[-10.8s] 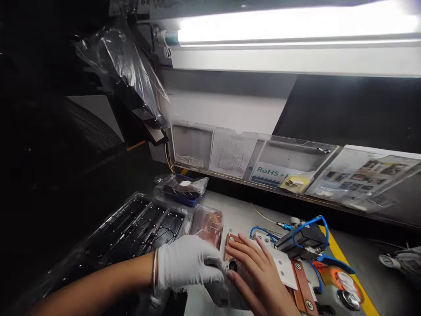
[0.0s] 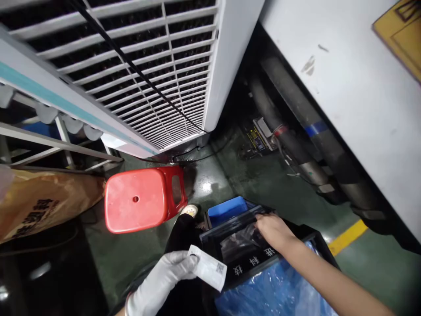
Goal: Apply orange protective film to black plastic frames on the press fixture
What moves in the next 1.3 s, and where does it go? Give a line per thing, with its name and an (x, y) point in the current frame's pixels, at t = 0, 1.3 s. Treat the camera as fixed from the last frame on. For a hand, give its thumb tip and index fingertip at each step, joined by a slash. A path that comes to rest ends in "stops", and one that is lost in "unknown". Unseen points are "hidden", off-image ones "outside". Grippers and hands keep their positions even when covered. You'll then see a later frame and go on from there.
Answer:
left hand: (199, 258)/(204, 269) (237, 257)/(232, 249)
right hand: (263, 226)/(258, 229) (244, 246)/(243, 253)

